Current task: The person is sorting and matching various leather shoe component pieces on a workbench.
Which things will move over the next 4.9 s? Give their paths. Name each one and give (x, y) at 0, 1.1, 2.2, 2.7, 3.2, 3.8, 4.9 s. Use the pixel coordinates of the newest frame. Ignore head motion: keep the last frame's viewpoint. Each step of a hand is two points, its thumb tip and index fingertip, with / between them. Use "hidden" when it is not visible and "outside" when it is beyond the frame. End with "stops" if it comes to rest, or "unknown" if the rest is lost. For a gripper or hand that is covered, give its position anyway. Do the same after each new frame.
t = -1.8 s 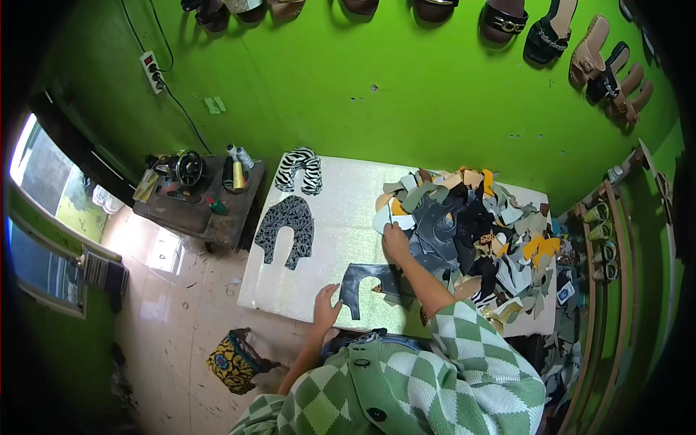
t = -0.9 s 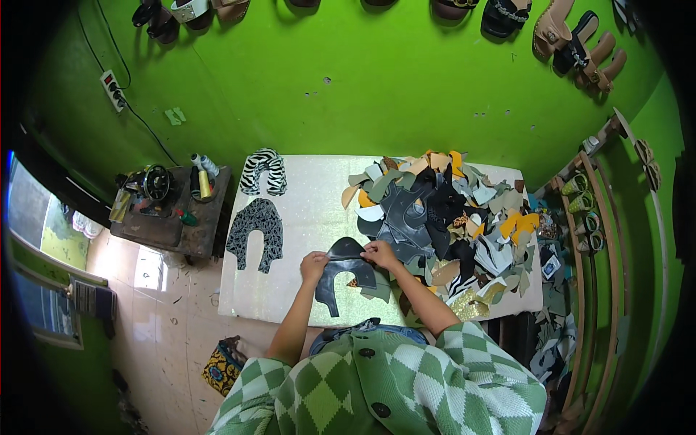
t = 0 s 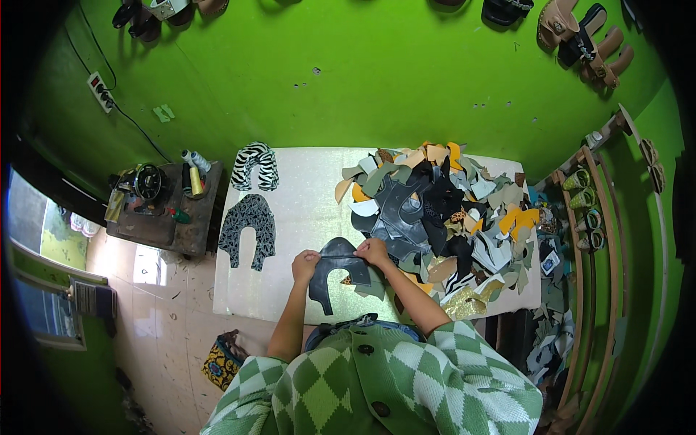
left hand: (319, 256)/(317, 256) (319, 258)/(316, 256) (336, 281)/(336, 264) (337, 280)/(337, 260) (342, 282)/(337, 262) (329, 280)/(327, 261) (325, 284)/(322, 263)
right hand: (354, 254)/(360, 252) (354, 254)/(360, 253) (355, 274)/(348, 260) (359, 277)/(353, 261) (365, 281)/(361, 262) (359, 272)/(354, 256) (347, 276)/(345, 259)

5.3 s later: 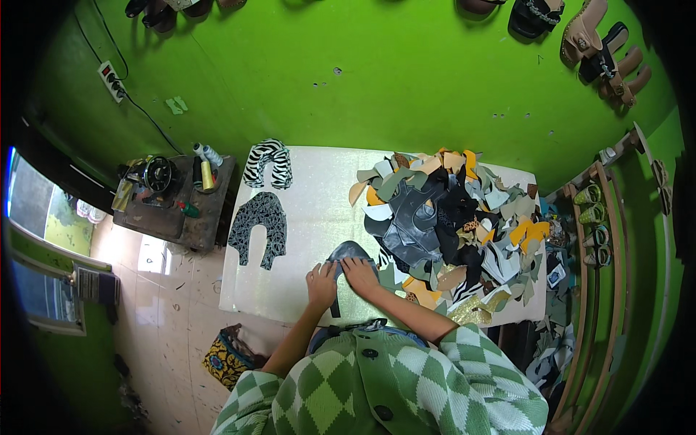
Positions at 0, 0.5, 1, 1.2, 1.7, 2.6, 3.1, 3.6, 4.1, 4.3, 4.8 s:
left hand: (333, 283)/(334, 263) (336, 282)/(337, 265) (340, 283)/(337, 262) (347, 282)/(345, 261) (343, 269)/(340, 262) (340, 265)/(334, 260) stops
right hand: (349, 274)/(344, 261) (352, 275)/(346, 261) (372, 260)/(371, 257) (370, 262)/(369, 259) (364, 262)/(370, 259) (370, 261)/(374, 257) (374, 257)/(379, 254) (377, 257)/(379, 254) (372, 257)/(376, 257) stops

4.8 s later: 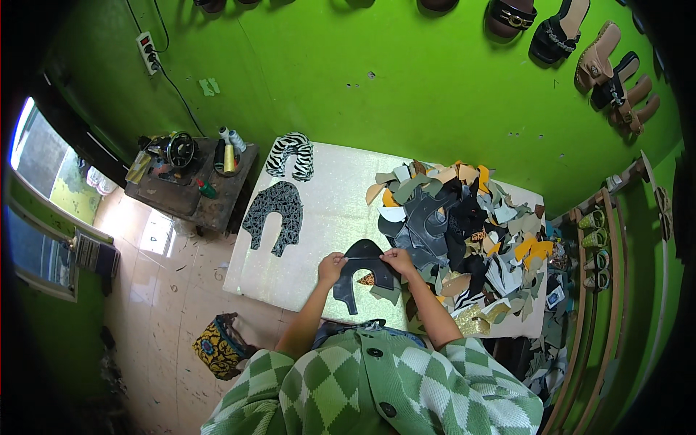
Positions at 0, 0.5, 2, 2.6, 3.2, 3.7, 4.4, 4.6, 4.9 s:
dark U-shaped leather shoe upper: (355, 266) (352, 265) (345, 265) (336, 250) (336, 250) (354, 261) stops
black leather toe cap piece: (364, 249) (364, 247) (355, 249) (350, 236) (346, 237) (405, 194) stops
black leather toe cap piece: (390, 227) (390, 227) (390, 227) (390, 227) (390, 227) (390, 227) (380, 224) (364, 225) (371, 219)
left hand: (347, 260)/(343, 257) (348, 256)/(342, 255) (342, 261)/(333, 245) (333, 240)/(328, 229) (332, 248)/(330, 237) (345, 262)/(346, 246) (350, 253)/(344, 243) (362, 250)/(357, 239) (351, 234)/(350, 232)
right hand: (380, 257)/(383, 257) (378, 258)/(381, 249) (364, 255)/(373, 255) (359, 246)/(365, 240) (362, 236)/(364, 236) (423, 227)/(424, 216) (369, 242)/(386, 223) (367, 234)/(374, 233) (376, 235)/(382, 225)

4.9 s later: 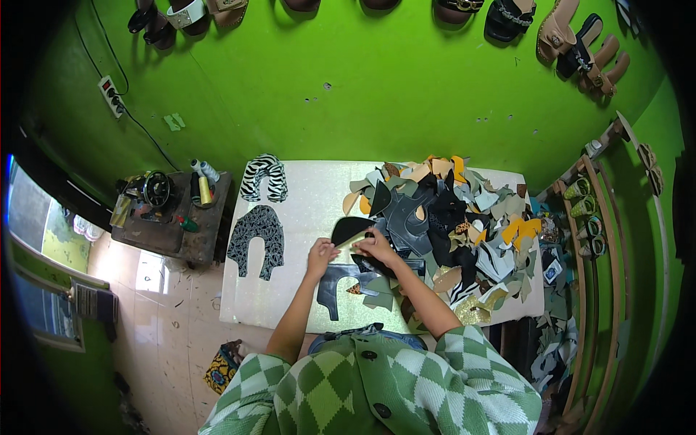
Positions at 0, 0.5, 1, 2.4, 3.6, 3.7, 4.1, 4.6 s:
dark U-shaped leather shoe upper: (338, 272) (338, 272) (338, 272) (311, 288) stops
black leather toe cap piece: (350, 229) (345, 254) (342, 257) (317, 271) stops
left hand: (333, 247)/(332, 245) (329, 268)/(326, 265) (325, 270)/(321, 267) (301, 280)/(296, 280) (313, 283)/(304, 280) stops
right hand: (358, 244)/(363, 233) (359, 278)/(358, 263) (362, 272)/(360, 260) (335, 279)/(342, 274) (329, 283)/(338, 278) (327, 286)/(336, 277) (322, 285)/(331, 273) (321, 286)/(335, 277)

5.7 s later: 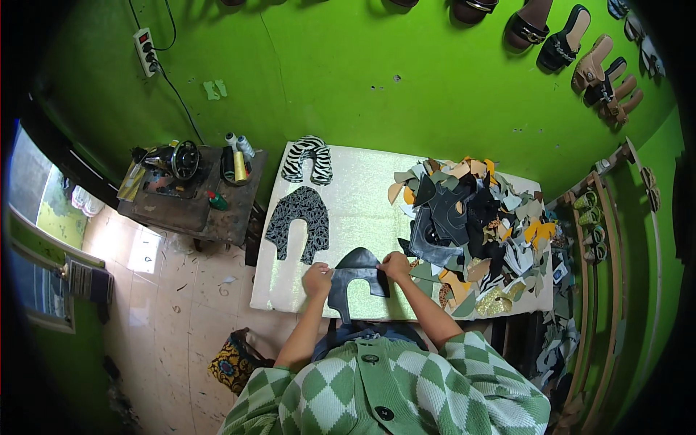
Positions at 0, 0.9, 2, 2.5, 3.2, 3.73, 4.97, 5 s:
dark U-shaped leather shoe upper: (351, 274) (354, 255) (358, 235) (358, 235) (362, 234) (367, 228) (362, 238) (363, 237)
black leather toe cap piece: (359, 258) (358, 247) (359, 241) (361, 230) stops
left hand: (332, 273)/(325, 267) (332, 263)/(326, 259) (339, 246)/(335, 240) (342, 237)/(338, 237) (340, 240)/(336, 240) (347, 248)/(349, 243) (343, 241)/(337, 234) (345, 242)/(338, 236)
right hand: (378, 268)/(386, 266) (379, 264)/(386, 258) (373, 257)/(381, 244) (379, 238)/(382, 237) (377, 242)/(382, 240) (375, 247)/(374, 243) (379, 245)/(386, 240) (380, 245)/(386, 239)

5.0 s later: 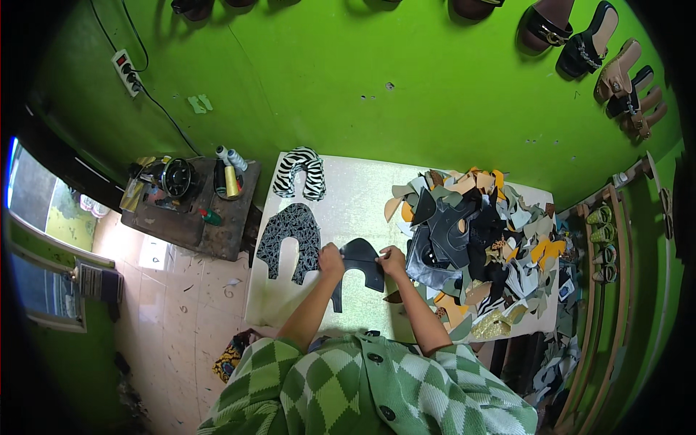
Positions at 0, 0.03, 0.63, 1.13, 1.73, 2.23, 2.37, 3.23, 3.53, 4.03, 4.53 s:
dark U-shaped leather shoe upper: (351, 264) (353, 264) (294, 230) (284, 226) (286, 228) (291, 230) (293, 230) (296, 233) (296, 234) (299, 232) (305, 234)
black leather toe cap piece: (359, 249) (361, 249) (311, 216) (300, 216) stops
left hand: (341, 256)/(334, 249) (342, 257)/(335, 250) (289, 222)/(284, 221) (282, 222)/(278, 219) (280, 223)/(278, 216) (294, 243)/(292, 224) (298, 245)/(293, 224) (301, 249)/(294, 226) (300, 250)/(294, 226) (301, 249)/(293, 223) (307, 249)/(296, 224)
right hand: (377, 261)/(384, 255) (378, 261)/(385, 255) (330, 234)/(340, 229) (318, 231)/(329, 231) (319, 232)/(325, 229) (310, 246)/(306, 229) (311, 247)/(308, 228) (309, 245)/(307, 230) (309, 246)/(306, 231) (323, 245)/(316, 231) (384, 276)/(387, 260)

